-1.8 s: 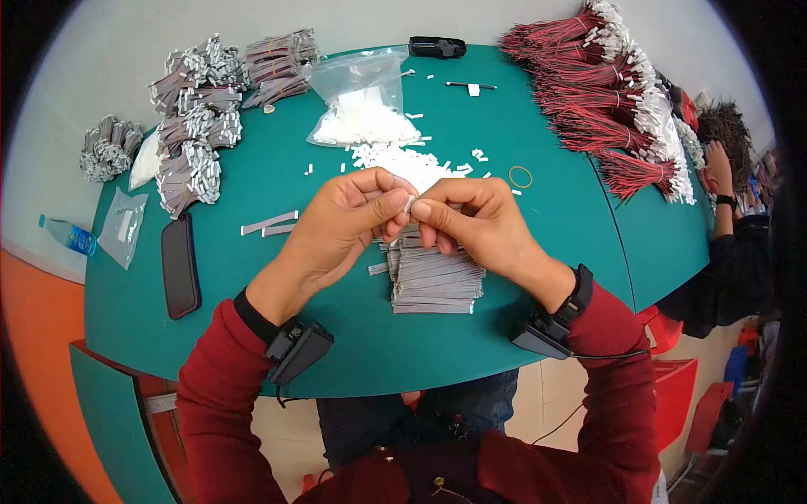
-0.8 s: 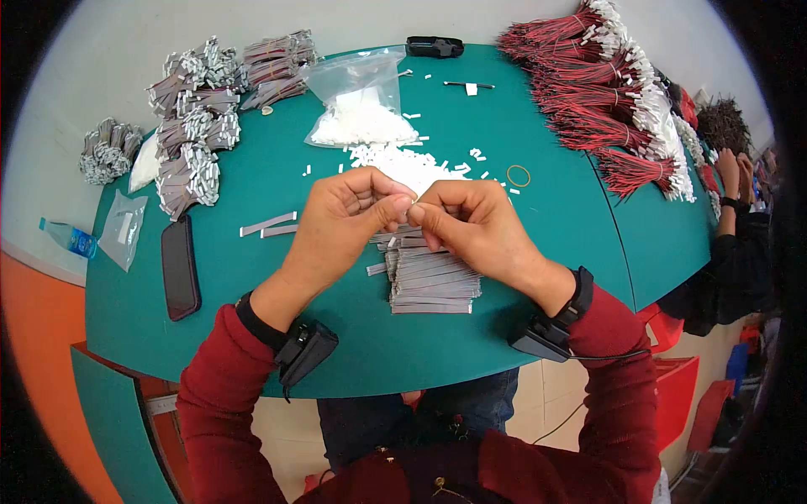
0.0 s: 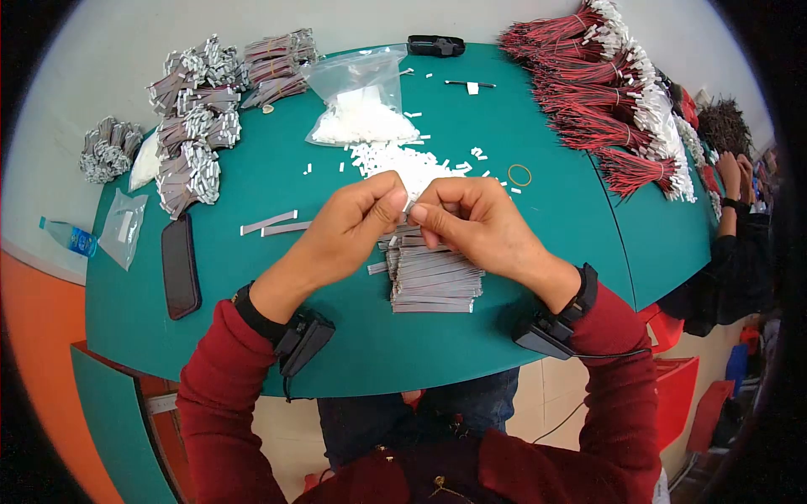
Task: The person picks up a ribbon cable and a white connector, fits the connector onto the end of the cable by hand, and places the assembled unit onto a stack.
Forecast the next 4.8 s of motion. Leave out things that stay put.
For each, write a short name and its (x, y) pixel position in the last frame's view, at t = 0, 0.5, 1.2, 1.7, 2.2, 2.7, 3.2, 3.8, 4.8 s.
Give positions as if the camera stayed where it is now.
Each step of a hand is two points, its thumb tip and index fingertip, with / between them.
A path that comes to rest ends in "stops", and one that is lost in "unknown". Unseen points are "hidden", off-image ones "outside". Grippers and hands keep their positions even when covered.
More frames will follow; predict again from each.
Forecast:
grey ribbon cable: (414, 209) (415, 215) (413, 212) (411, 207) (411, 204) (308, 206) (276, 225) stops
small white connector: (407, 205) hidden hidden hidden hidden hidden (251, 242) stops
left hand: (405, 193)/(395, 220) (408, 202)/(397, 228) (407, 195)/(392, 225) (405, 190)/(389, 219) (398, 185)/(381, 206) (272, 191)/(262, 218) (247, 214)/(232, 225) (411, 195)/(408, 190) (398, 199)/(404, 199)
right hand: (418, 213)/(430, 235) (416, 217)/(428, 237) (416, 217)/(426, 240) (417, 214)/(427, 237) (425, 208)/(438, 234) (441, 206)/(439, 204) (443, 218)/(443, 214) (430, 197)/(424, 215) (416, 207)/(408, 219)

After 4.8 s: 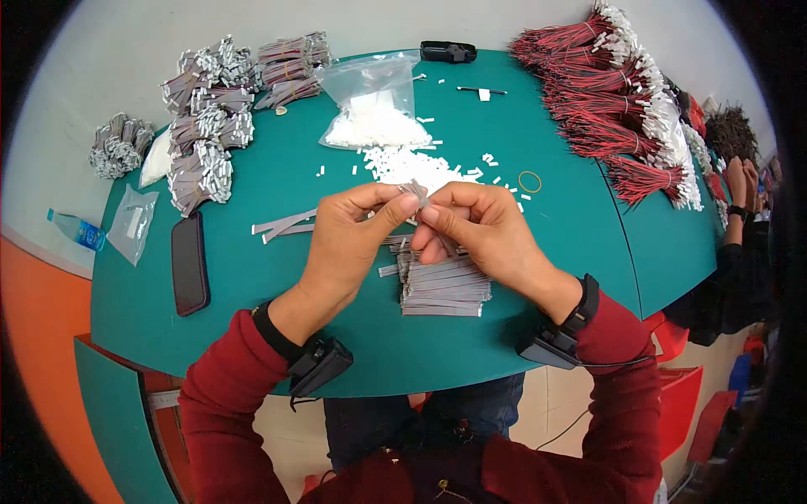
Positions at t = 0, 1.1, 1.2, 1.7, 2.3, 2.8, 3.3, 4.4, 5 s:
grey ribbon cable: (432, 220) (433, 220) (433, 221) (434, 220) (434, 219) (435, 234) (439, 237) (425, 218) (426, 213)
left hand: (412, 202)/(417, 202) (410, 198)/(410, 205) (406, 199)/(407, 209) (416, 200)/(416, 197) (409, 198)/(411, 202) (415, 201)/(415, 194) (413, 200)/(415, 204) (403, 225)/(391, 224) (403, 208)/(398, 217)

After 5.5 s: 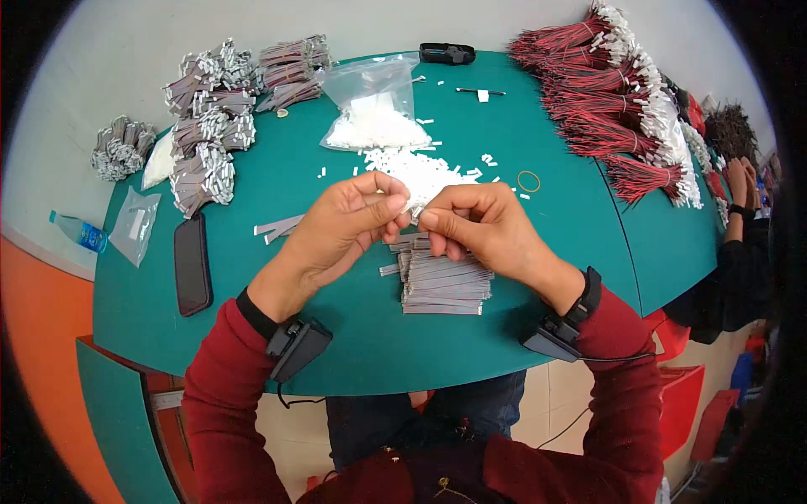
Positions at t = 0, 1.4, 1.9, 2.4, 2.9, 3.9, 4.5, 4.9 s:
small white connector: (407, 205) (414, 211) (415, 211) (417, 213) (417, 213) (419, 215) stops
left hand: (401, 198)/(405, 202) (409, 202)/(418, 203) (410, 203)/(418, 204) (414, 205)/(420, 205) (413, 206)/(418, 203) (414, 207)/(419, 204) (413, 208)/(421, 209) (420, 211)/(422, 205)

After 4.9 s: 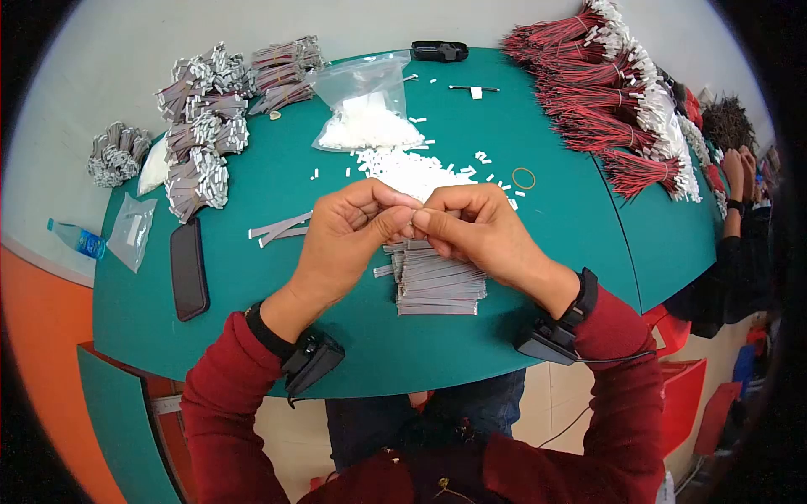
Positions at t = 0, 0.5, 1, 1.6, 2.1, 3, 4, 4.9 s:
small white connector: (415, 214) (415, 216) (415, 216) (409, 211) hidden hidden (436, 253) (425, 263)
left hand: (410, 211)/(413, 206) (410, 214)/(413, 209) (408, 211)/(410, 211) (402, 197)/(401, 224) (409, 211)/(399, 240) (411, 216)/(402, 236) (413, 201)/(413, 193) (402, 198)/(407, 201)
right hand: (419, 220)/(427, 243) (420, 219)/(428, 241) (423, 223)/(430, 243) (420, 216)/(427, 239) (414, 230)/(430, 254) (417, 234)/(423, 257) (433, 193)/(428, 205) (419, 209)/(413, 222)

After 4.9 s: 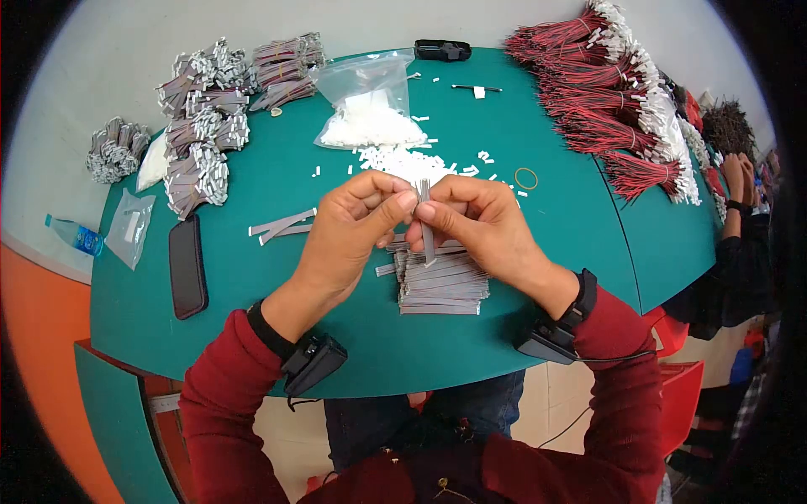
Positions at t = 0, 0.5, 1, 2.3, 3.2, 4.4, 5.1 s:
grey ribbon cable: (426, 224) (426, 225) (427, 233) (420, 206) stops
left hand: (408, 197)/(412, 200) (407, 199)/(411, 203) (416, 205)/(422, 195) (396, 194)/(408, 199) (410, 200)/(418, 202) (403, 219)/(402, 206) (398, 198)/(408, 192)

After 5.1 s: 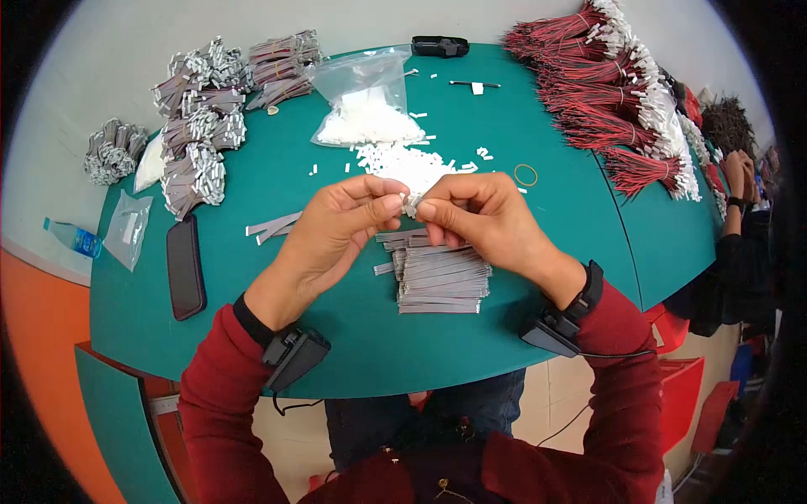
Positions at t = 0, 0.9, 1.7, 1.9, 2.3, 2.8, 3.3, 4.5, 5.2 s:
grey ribbon cable: (417, 205) (419, 213) (419, 213) (419, 213) (419, 214) (422, 215) (421, 211) (415, 224) (414, 223)
small white connector: (403, 198) (409, 207) (410, 208) (411, 209) (410, 210) (416, 210) (414, 204) (408, 220) hidden
left hand: (395, 196)/(406, 190) (400, 204)/(412, 198) (400, 205)/(416, 203) (400, 205)/(416, 203) (400, 206)/(414, 201) (407, 211)/(413, 205) (408, 205)/(413, 201) (408, 205)/(393, 239) (413, 213)/(396, 244)
right hand: (425, 210)/(426, 226) (422, 217)/(423, 234) (421, 215)/(426, 234) (421, 216)/(426, 236) (420, 216)/(423, 235) (421, 218)/(433, 241) (421, 216)/(434, 238) (416, 229)/(431, 251) (418, 233)/(433, 254)

